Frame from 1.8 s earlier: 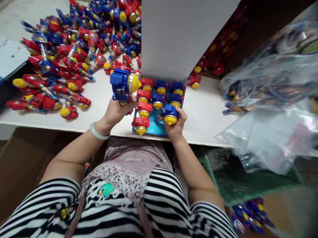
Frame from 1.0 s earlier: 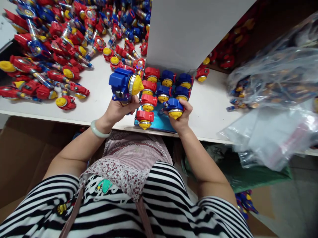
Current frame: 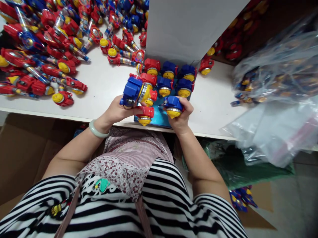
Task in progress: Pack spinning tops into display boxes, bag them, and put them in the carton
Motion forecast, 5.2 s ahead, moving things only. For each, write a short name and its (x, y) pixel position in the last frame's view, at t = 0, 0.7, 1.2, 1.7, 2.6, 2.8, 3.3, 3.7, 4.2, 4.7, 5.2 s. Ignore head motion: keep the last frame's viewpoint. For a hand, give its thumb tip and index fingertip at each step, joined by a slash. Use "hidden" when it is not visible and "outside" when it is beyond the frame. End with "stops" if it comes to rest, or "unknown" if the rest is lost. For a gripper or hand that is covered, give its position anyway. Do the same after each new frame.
blue spinning top with yellow tip: (173, 107) (166, 103) stops
blue spinning top with yellow tip: (136, 93) (140, 83) (181, 125) (162, 119) (163, 121) stops
red spinning top with yellow tip: (63, 99) (63, 99) (61, 102) (70, 99) (220, 104) (201, 108) (200, 115) (191, 124) (185, 126) stops
red spinning top with yellow tip: (77, 86) (77, 86) (77, 86) (77, 86) (115, 74) (98, 55) outside outside (193, 39) (248, 99) (189, 107)
left hand: (146, 111)/(141, 104) (149, 116)/(141, 112) (74, 75)/(60, 82) (83, 98)/(75, 93) (116, 84)/(108, 81) (101, 67)/(106, 77) (100, 41)/(116, 43) (185, 53)/(188, 55) (179, 80)/(179, 73) (166, 101)/(169, 92) (161, 106)/(166, 100)
right hand: (164, 110)/(178, 98) (163, 125)/(197, 89) (168, 127)/(195, 118) (163, 129)/(170, 111) (198, 108)/(237, 92) (187, 111)/(209, 99) (184, 120)/(208, 106) (186, 127)/(198, 114) (182, 134)/(202, 102) (216, 106)/(254, 82) (184, 114)/(188, 101)

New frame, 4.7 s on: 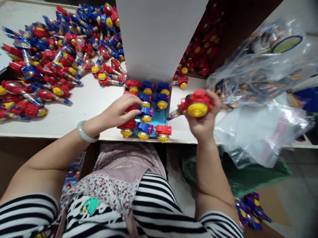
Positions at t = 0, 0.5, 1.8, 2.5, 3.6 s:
red spinning top with yellow tip: (197, 106) (165, 116) (160, 118) hidden hidden
blue printed display box: (148, 109) (148, 109) (151, 102) stops
left hand: (142, 113)/(145, 105) (140, 117)/(145, 112) (122, 70)/(121, 64) (125, 108)/(126, 89) (120, 120)/(124, 107)
right hand: (182, 114)/(203, 93) (165, 123)/(164, 111) (183, 90)/(178, 71) (170, 115)/(172, 94) (169, 125)/(168, 113)

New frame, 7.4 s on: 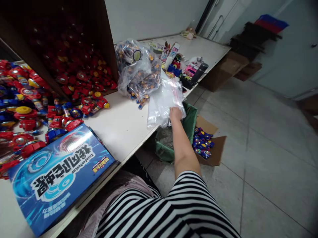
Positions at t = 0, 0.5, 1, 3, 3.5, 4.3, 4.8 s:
clear plastic bag: (166, 102) (146, 104) (56, 126) (37, 85) (44, 102) (42, 111) (40, 110)
right hand: (171, 109)/(169, 110) (126, 90)/(123, 92) (49, 196)/(52, 195) (84, 109)/(89, 114) (87, 123)/(92, 124) (93, 122)/(91, 120) (80, 112)/(85, 114)

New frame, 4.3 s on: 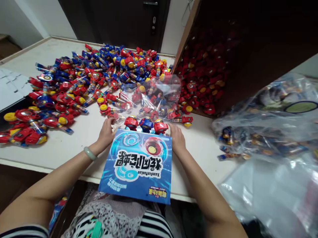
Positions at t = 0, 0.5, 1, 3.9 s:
clear plastic bag: (149, 102) (150, 103) (149, 111) (140, 160)
left hand: (120, 128)/(117, 121) (123, 119)/(124, 119) (113, 135)/(115, 134) (103, 174)/(104, 174)
right hand: (166, 135)/(166, 131) (167, 122)/(168, 125) (172, 139)/(170, 137) (161, 193)/(161, 190)

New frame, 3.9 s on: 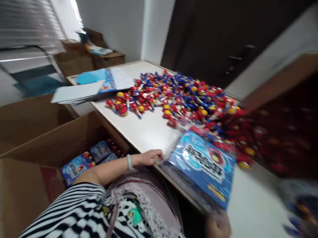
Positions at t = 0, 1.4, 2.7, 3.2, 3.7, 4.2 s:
blue printed display box: (201, 165) (200, 175) stops
clear plastic bag: (198, 169) (184, 174) (202, 177) (193, 177) (185, 177) (187, 183)
left hand: (161, 161)/(161, 162) (141, 162)/(140, 161) (149, 165)/(148, 167) unknown
right hand: (211, 213)/(208, 211) outside (147, 158)/(146, 161) unknown

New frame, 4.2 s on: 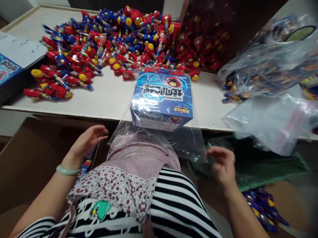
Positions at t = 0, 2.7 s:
blue printed display box: (162, 98) (159, 76)
clear plastic bag: (161, 112) (160, 78)
left hand: (98, 133)/(106, 133) (142, 110)/(143, 113)
right hand: (210, 159)/(201, 155) (148, 110)/(143, 107)

